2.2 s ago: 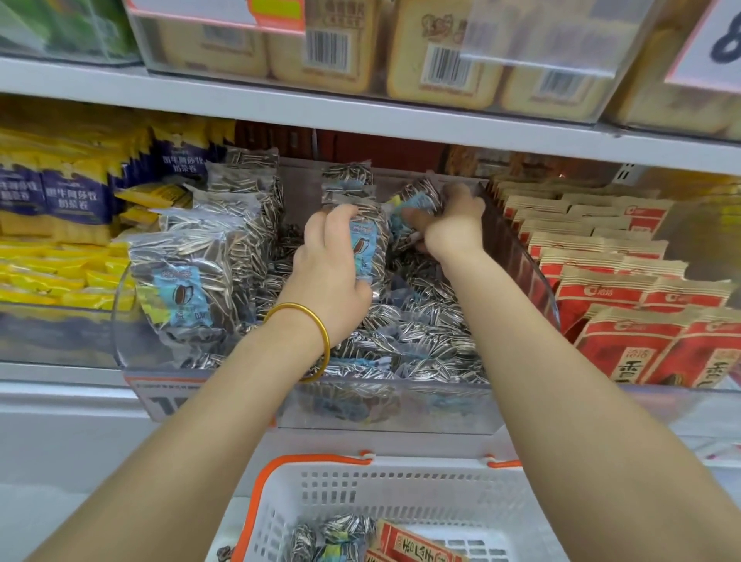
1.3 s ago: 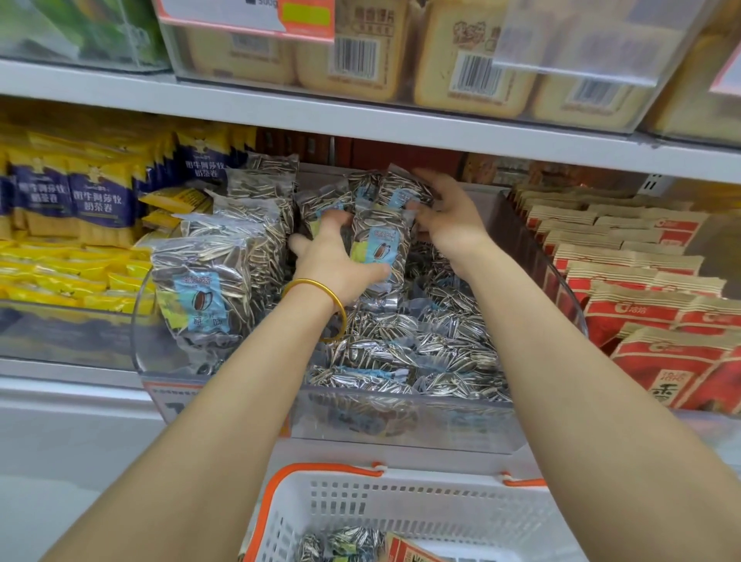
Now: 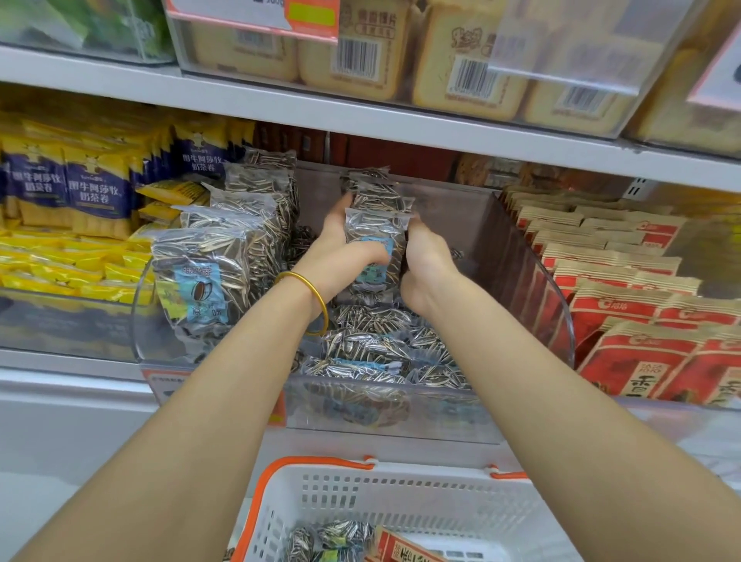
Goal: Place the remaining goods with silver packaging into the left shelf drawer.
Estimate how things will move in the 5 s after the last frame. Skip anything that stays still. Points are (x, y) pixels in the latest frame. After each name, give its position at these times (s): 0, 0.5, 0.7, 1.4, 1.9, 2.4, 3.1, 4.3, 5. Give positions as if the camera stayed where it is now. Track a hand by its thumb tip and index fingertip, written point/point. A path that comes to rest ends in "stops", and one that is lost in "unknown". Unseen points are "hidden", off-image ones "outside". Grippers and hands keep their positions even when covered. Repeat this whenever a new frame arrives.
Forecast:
silver sunflower seed packet with blue label: (375, 249) (369, 250) (369, 250) hidden hidden hidden hidden (364, 266) (364, 266)
silver sunflower seed packet with blue label: hidden hidden hidden hidden hidden hidden hidden (370, 511) (437, 559)
silver sunflower seed packet with blue label: hidden hidden hidden (338, 561) (338, 561) (344, 561) outside (502, 527) (442, 514)
left hand: (386, 254)/(350, 196) (375, 248)/(315, 198) (363, 246)/(311, 196) (322, 554)/(323, 529) (316, 535)/(318, 509) (320, 545)/(320, 516) (315, 534)/(316, 508) (370, 512)/(371, 479) (387, 532)/(411, 462)
right hand: (406, 215)/(392, 230) (413, 218)/(410, 230) (422, 223)/(416, 229) outside outside outside/(374, 525) outside/(354, 519) (538, 524)/(526, 524) (516, 503)/(463, 471)

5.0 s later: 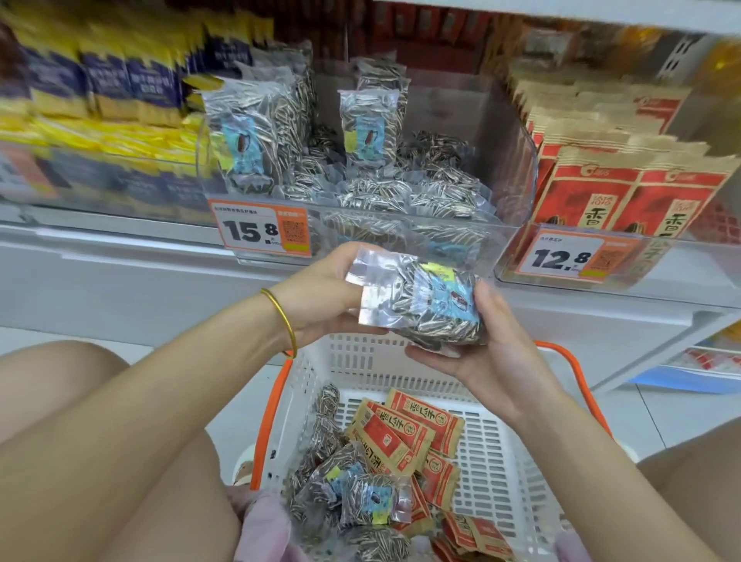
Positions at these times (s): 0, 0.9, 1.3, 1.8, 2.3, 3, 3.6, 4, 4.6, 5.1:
silver sunflower seed packet with blue label: (368, 127) (368, 127) hidden hidden hidden (372, 185) (383, 178) (378, 117) (374, 119) (373, 128)
silver sunflower seed packet with blue label: (417, 334) (168, 126) (200, 168) (216, 148) (231, 126) (232, 138) stops
silver sunflower seed packet with blue label: (419, 297) (215, 93) (226, 137) (240, 149) (271, 158) (428, 114) (445, 134) (448, 118) (409, 116) (418, 121)
left hand: (380, 308)/(398, 262) (144, 107)/(166, 87) (163, 104)/(186, 95) (180, 91)/(205, 87) (178, 100)/(196, 82) (361, 173)/(352, 159) (387, 210)/(360, 148) (374, 92)/(357, 81) (378, 75)/(363, 74) (373, 90)/(364, 93)
right hand: (470, 280)/(439, 275) (177, 23)/(193, 29) (189, 82)/(208, 77) (204, 103)/(224, 86) (264, 112)/(266, 106) (419, 79)/(427, 52) (429, 107)/(441, 70) (429, 107)/(456, 77) (403, 103)/(415, 68) (411, 107)/(422, 68)

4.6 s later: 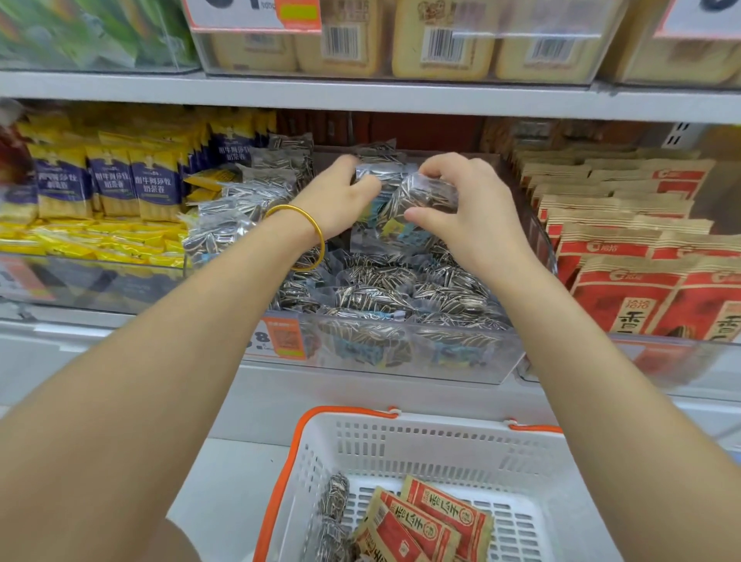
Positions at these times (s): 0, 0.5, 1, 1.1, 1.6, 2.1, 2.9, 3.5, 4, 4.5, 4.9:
silver sunflower seed packet with blue label: (411, 214) (421, 219) (397, 223) (393, 229) (380, 229) (380, 229) (378, 231) stops
silver sunflower seed packet with blue label: hidden hidden hidden hidden hidden hidden hidden outside outside (383, 554) (406, 485)
silver sunflower seed packet with blue label: hidden hidden hidden hidden hidden hidden hidden outside outside outside (466, 554)
left hand: (377, 174)/(363, 168) (372, 188)/(365, 187) (372, 188)/(349, 179) (366, 189)/(349, 180) (356, 226)/(350, 210) (366, 261)/(348, 223) (349, 269)/(330, 243) (369, 482)/(358, 479) unknown
right hand: (404, 205)/(415, 169) (413, 209)/(422, 168) (385, 198)/(390, 159) (375, 207)/(377, 170) (365, 203)/(381, 175) (374, 234)/(407, 186) (371, 240)/(409, 192) (407, 409)/(404, 405) outside/(337, 557) outside/(387, 518) (445, 512)/(422, 440)

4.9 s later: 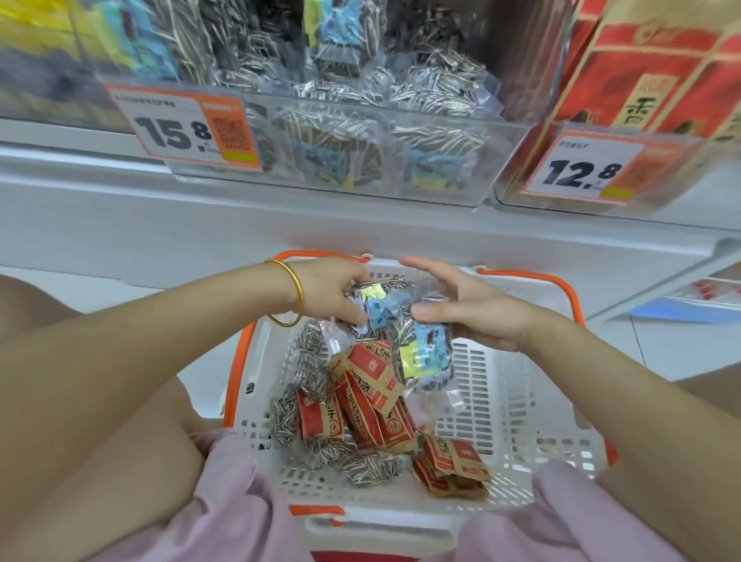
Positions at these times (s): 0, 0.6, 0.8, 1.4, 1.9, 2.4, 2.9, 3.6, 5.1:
silver sunflower seed packet with blue label: (373, 305) (368, 273) (376, 267) outside outside outside (317, 2) outside outside
silver sunflower seed packet with blue label: (424, 350) (419, 289) (426, 284) outside outside (364, 15) (386, 22) outside (325, 44)
left hand: (370, 319)/(372, 285) (368, 293)/(360, 270) (384, 296)/(375, 278) (349, 80)/(345, 52) (237, 37)/outside (248, 42)/outside (270, 51)/(297, 14) (260, 38)/outside (251, 19)/outside
right hand: (408, 319)/(391, 264) (438, 255)/(427, 249) (442, 241)/(407, 251) outside outside outside outside outside outside

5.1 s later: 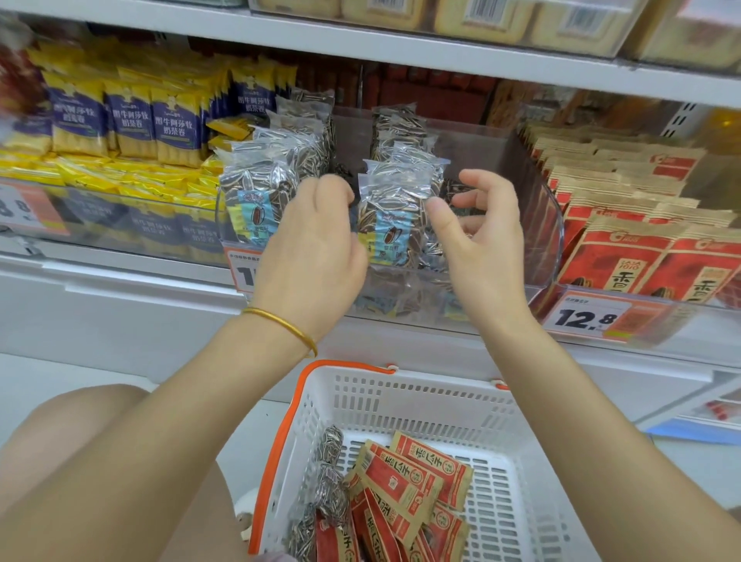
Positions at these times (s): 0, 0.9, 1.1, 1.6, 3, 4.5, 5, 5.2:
silver sunflower seed packet with blue label: (330, 489) (324, 492) (323, 492) (380, 475) (494, 424) (473, 168) (474, 180) (477, 175)
silver sunflower seed packet with blue label: (302, 535) (302, 535) (310, 545) (364, 505) (488, 386) (463, 155) (462, 167) (465, 162)
left hand: (348, 224)/(350, 193) (337, 413)/(337, 406) (336, 411)/(335, 405) (367, 433)/(365, 416) (473, 436)/(474, 387) (436, 199)/(424, 194) (428, 198)/(421, 188) (429, 197)/(422, 187)
right hand: (434, 200)/(459, 172) (278, 553)/(301, 493) (299, 540)/(318, 495) (397, 464)/(393, 442) (510, 406)/(492, 364) (496, 177)/(458, 112) (501, 180)/(463, 133) (510, 164)/(461, 124)

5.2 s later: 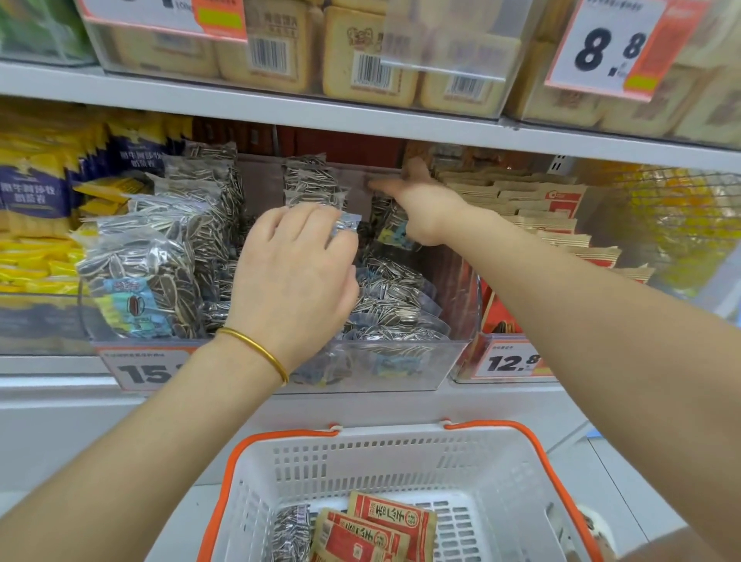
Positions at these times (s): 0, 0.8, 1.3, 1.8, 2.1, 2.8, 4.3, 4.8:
silver sunflower seed packet with blue label: (394, 225) (390, 210) (390, 223) (394, 223) (394, 215) (393, 213) hidden hidden
silver sunflower seed packet with blue label: (380, 213) (376, 197) (376, 205) (375, 210) (374, 202) (372, 197) hidden hidden
right hand: (424, 211)/(372, 173) (428, 194)/(389, 158) (420, 207)/(391, 170) (421, 197)/(386, 171) (426, 195)/(398, 162) (433, 196)/(410, 163) unknown

